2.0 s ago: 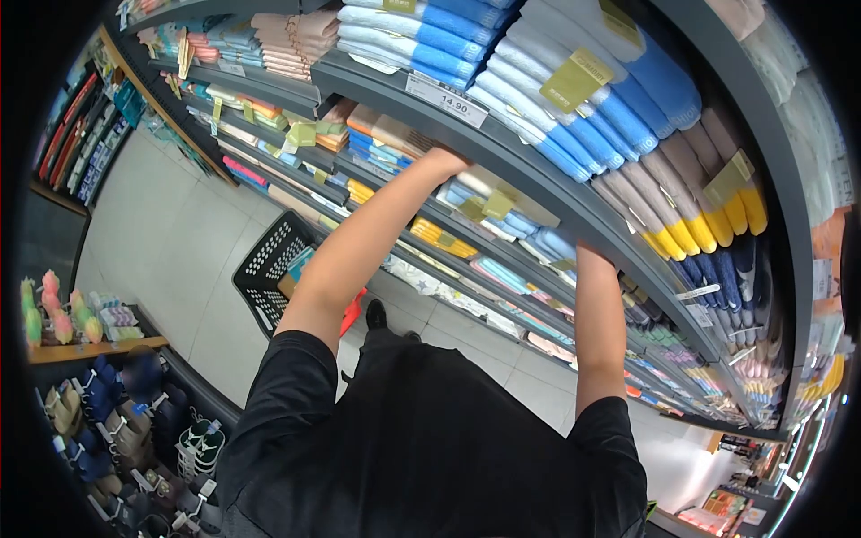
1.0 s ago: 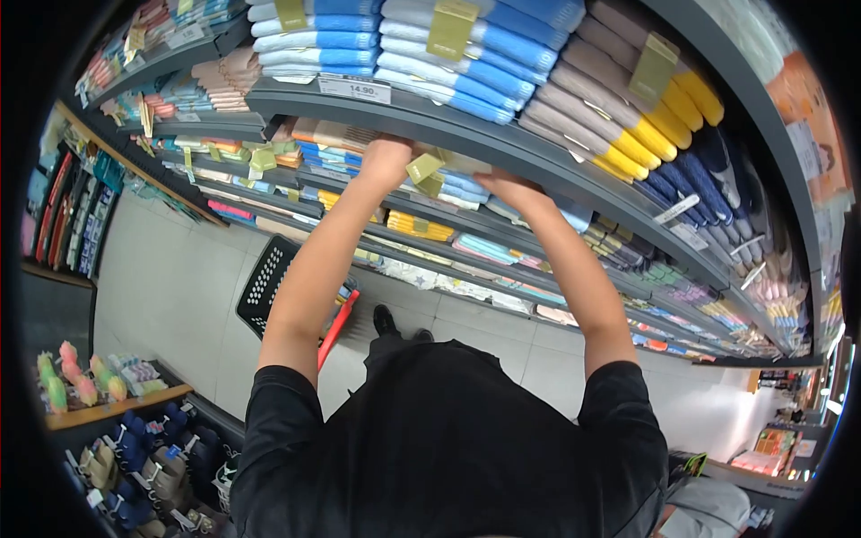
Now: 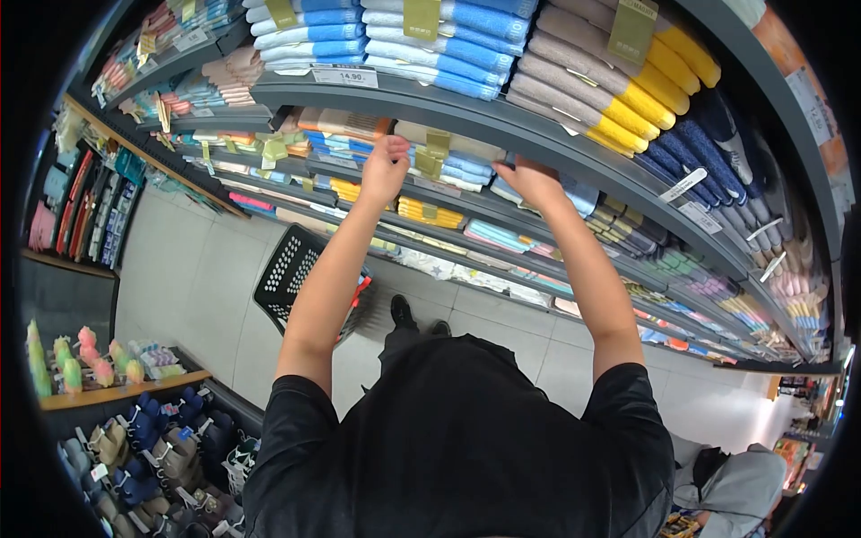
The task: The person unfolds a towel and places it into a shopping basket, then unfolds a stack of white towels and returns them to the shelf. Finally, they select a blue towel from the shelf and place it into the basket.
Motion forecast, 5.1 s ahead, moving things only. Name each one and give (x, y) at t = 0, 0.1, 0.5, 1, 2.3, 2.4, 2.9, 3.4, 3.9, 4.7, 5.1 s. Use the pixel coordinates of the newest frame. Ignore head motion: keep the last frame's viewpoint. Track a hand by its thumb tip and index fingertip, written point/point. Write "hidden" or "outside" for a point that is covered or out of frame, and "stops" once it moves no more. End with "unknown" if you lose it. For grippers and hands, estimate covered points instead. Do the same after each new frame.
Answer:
black shopping basket with red handle: (299, 280) (299, 280) (299, 280) (299, 280) (309, 290) (308, 290) (298, 283) (293, 280) (279, 276) (252, 265) (248, 263)
left hand: (406, 158)/(401, 139) (414, 164)/(409, 145) (419, 169)/(412, 154) (422, 185)/(411, 174) (335, 329)/(329, 326) (336, 328)/(331, 329) (313, 317)/(314, 323) (297, 311)/(297, 316) (275, 294)/(279, 302) (237, 271)/(241, 278) (233, 268)/(240, 278)
right hand: (494, 165)/(510, 142) (493, 166)/(509, 141) (533, 170)/(548, 152) (557, 206)/(557, 166) (341, 323)/(339, 316) (338, 323)/(337, 315) (320, 311)/(319, 306) (309, 303)/(308, 299) (289, 285)/(286, 282) (249, 257)/(249, 256) (238, 250)/(239, 249)

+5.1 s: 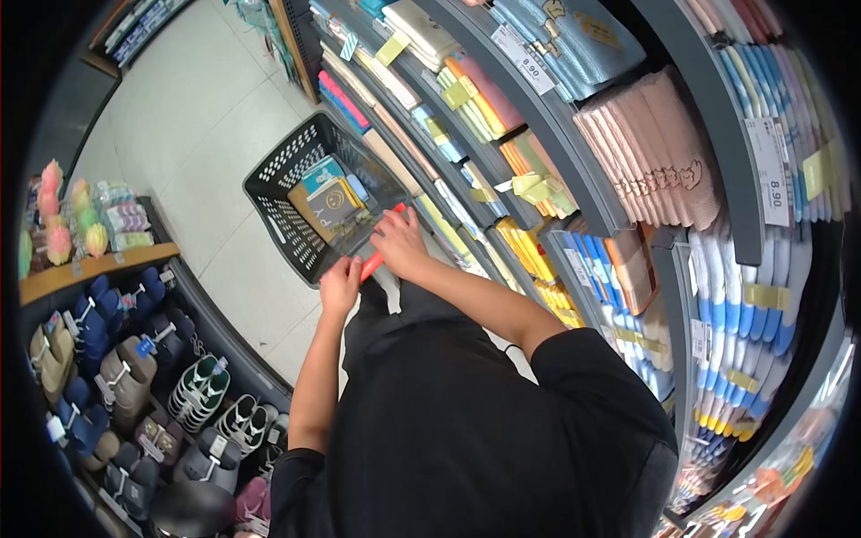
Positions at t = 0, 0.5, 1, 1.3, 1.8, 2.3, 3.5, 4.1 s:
right hand: (381, 245)/(380, 241) (369, 246)/(366, 242) (371, 244)/(370, 242) (369, 247)/(368, 242) (369, 251)/(366, 245) (368, 257)/(362, 245) (379, 252)/(374, 243) (384, 252)/(386, 245)

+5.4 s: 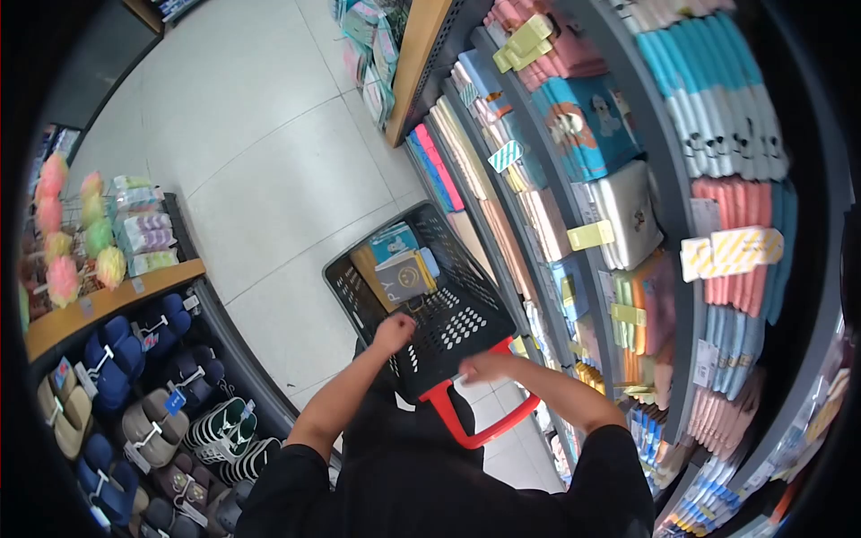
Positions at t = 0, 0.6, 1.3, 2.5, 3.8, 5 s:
teal cartoon-print towel: (393, 243) (393, 243) (393, 254) (460, 326) (601, 135) (601, 148)
left hand: (411, 325)/(412, 327) (395, 247)/(384, 248) (386, 252)/(378, 247) (410, 322)/(427, 319) (449, 343)/(449, 335) (592, 84)/(592, 97)
right hand: (462, 383)/(465, 376) (409, 278)/(411, 270) (407, 246)/(412, 233) (488, 330)/(475, 306) (638, 150)/(622, 136) (639, 177)/(625, 165)

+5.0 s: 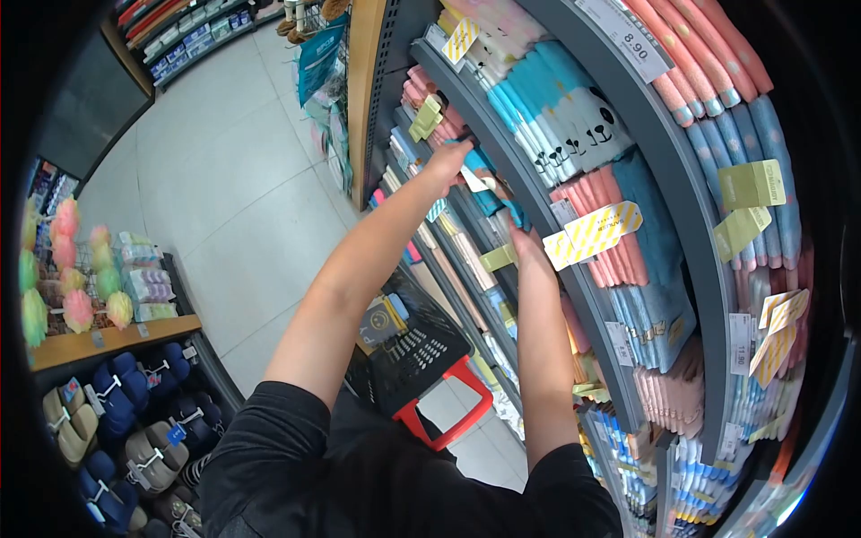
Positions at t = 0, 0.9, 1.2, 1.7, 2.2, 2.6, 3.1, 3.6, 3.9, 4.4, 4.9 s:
black shopping basket with red handle: (408, 343) (408, 343) (408, 343) (408, 343) (388, 334) (388, 333) (384, 329) (390, 331) (392, 336) stops
teal cartoon-print towel: (495, 186) (484, 168) (490, 172) (482, 172) stops
left hand: (472, 138)/(478, 147) (461, 158)/(444, 158) (476, 166)/(471, 156) (371, 309)/(368, 308) (346, 351)/(346, 349) (359, 365)/(358, 364) (459, 447)/(454, 428) (457, 440)/(449, 430) (453, 448)/(441, 439) stops
right hand: (532, 201)/(524, 195) (529, 182)/(528, 179) (523, 167)/(532, 168) (442, 356)/(450, 329) (450, 394)/(453, 379) (449, 403)/(452, 389) (454, 408)/(452, 404) (458, 434)/(462, 425) (457, 456)/(460, 441) stops

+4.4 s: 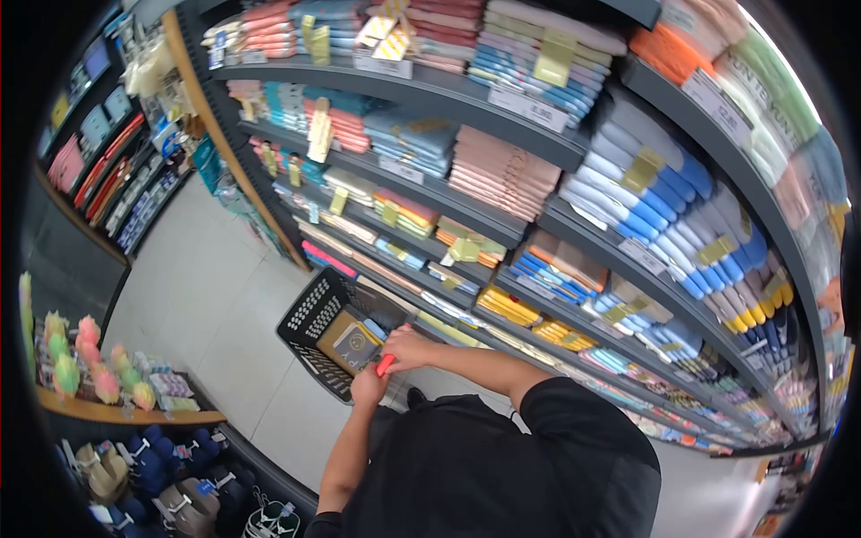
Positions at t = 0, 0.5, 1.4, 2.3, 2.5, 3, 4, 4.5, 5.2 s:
black shopping basket with red handle: (344, 334) (336, 337) (302, 333) (311, 305) (317, 306) (336, 326) (342, 379) (381, 366) (428, 372)
left hand: (390, 372)/(378, 370) (391, 371)/(376, 374) (384, 361)/(370, 364) (354, 346)/(342, 348) (354, 345)/(342, 347) (376, 367)/(365, 365) (411, 396)/(404, 392) (414, 386)/(403, 385) (451, 389)/(443, 386)
right hand: (391, 374)/(388, 358) (388, 373)/(387, 359) (381, 361)/(381, 344) (352, 346)/(352, 322) (352, 343)/(353, 321) (376, 368)/(373, 349) (413, 397)/(411, 377) (419, 386)/(414, 367) (455, 386)/(449, 369)

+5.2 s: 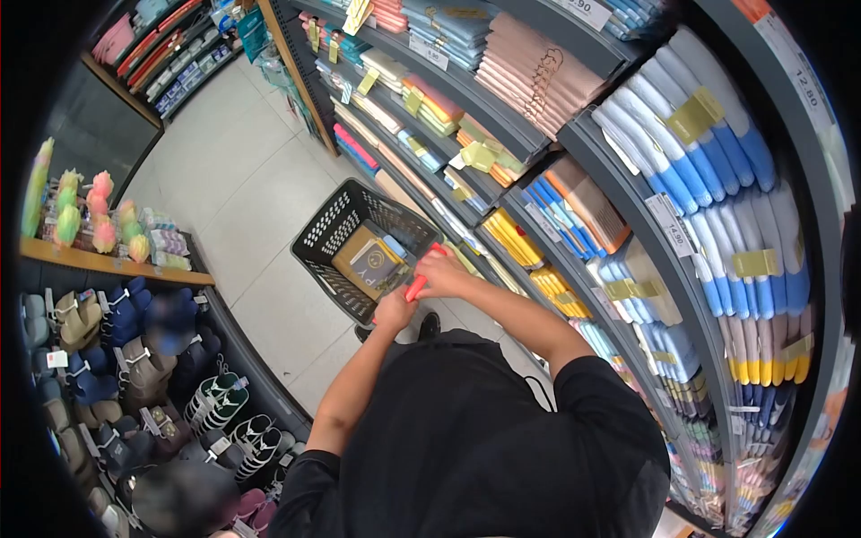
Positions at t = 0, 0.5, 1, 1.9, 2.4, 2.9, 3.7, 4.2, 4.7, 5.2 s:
black shopping basket with red handle: (366, 250) (367, 264) (365, 254) (372, 250) (331, 223) (305, 206) (288, 160) (279, 141) (262, 124) (265, 123)
left hand: (417, 300)/(411, 295) (444, 322)/(435, 320) (432, 319)/(428, 313) (409, 304)/(405, 297) (377, 280)/(371, 273) (359, 256)/(353, 251) (323, 202)/(317, 199) (305, 174)/(299, 173) (288, 151)/(281, 153) (287, 154)/(280, 157)
right hand: (421, 298)/(422, 278) (444, 317)/(443, 299) (433, 312)/(434, 292) (415, 303)/(416, 282) (380, 280)/(384, 258) (361, 255)/(363, 234) (327, 196)/(329, 177) (308, 168)/(311, 157) (289, 147)/(291, 138) (296, 151)/(297, 143)

